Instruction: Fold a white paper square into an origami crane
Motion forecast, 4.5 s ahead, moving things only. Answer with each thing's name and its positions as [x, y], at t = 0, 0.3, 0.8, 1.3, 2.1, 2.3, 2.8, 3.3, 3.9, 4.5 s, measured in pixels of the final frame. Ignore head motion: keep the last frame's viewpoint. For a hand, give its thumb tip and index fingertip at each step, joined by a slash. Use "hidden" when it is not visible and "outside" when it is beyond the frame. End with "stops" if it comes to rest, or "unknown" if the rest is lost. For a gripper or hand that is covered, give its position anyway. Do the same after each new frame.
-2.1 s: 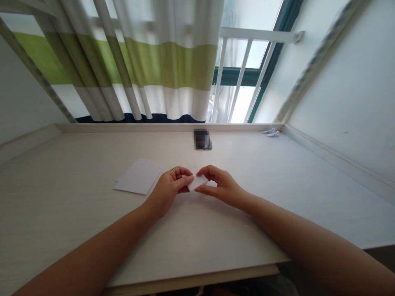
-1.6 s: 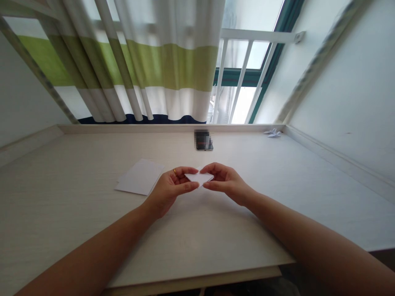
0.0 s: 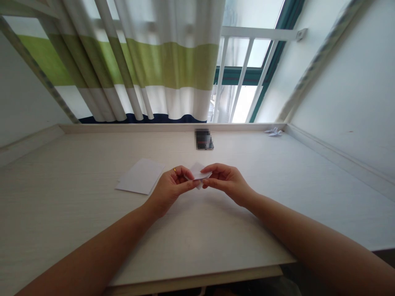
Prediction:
right hand: [205, 182]/[203, 173] [205, 181]/[208, 175] [205, 183]/[207, 180] [207, 184]/[209, 178] [205, 181]/[205, 181] [202, 184]/[205, 182] [202, 182]/[208, 180] [203, 183]/[205, 181] [204, 181]/[208, 177] [203, 180]/[212, 173]

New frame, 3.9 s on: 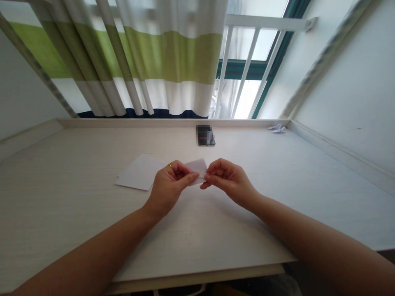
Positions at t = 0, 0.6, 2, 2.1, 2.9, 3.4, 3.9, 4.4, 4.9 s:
folded white origami paper: [197, 170] [197, 170] [194, 174] [194, 174] [200, 185] [204, 188] [202, 188] [204, 188] [205, 186]
left hand: [199, 173]/[190, 175] [199, 173]/[190, 173] [204, 180]/[192, 160] [203, 180]/[193, 159] [194, 184]/[196, 177] [194, 197]/[203, 193] [197, 195]/[202, 196] [198, 194]/[203, 196] [196, 193]/[204, 193]
right hand: [205, 178]/[210, 174] [205, 176]/[214, 170] [204, 180]/[212, 168] [204, 180]/[212, 168] [209, 187]/[209, 174] [213, 184]/[211, 181] [208, 192]/[205, 193] [221, 190]/[220, 196] [219, 178]/[209, 181]

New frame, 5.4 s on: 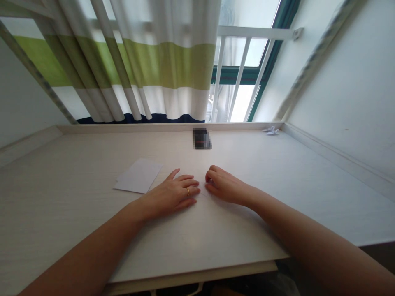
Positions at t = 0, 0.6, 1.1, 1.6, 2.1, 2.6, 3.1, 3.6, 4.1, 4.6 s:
left hand: [195, 200]/[201, 193] [194, 189]/[199, 188] [193, 191]/[199, 189] [193, 191]/[199, 189] [193, 191]/[198, 190] [192, 191]/[199, 189] [193, 193]/[199, 189] [193, 193]/[199, 190] [198, 193]/[198, 191] [199, 196]/[197, 191]
right hand: [208, 184]/[206, 184] [204, 201]/[200, 191] [206, 197]/[198, 191] [205, 192]/[198, 193] [203, 192]/[196, 191] [203, 193]/[202, 194] [202, 188]/[202, 191] [201, 186]/[203, 189] [202, 186]/[203, 190] [204, 185]/[203, 188]

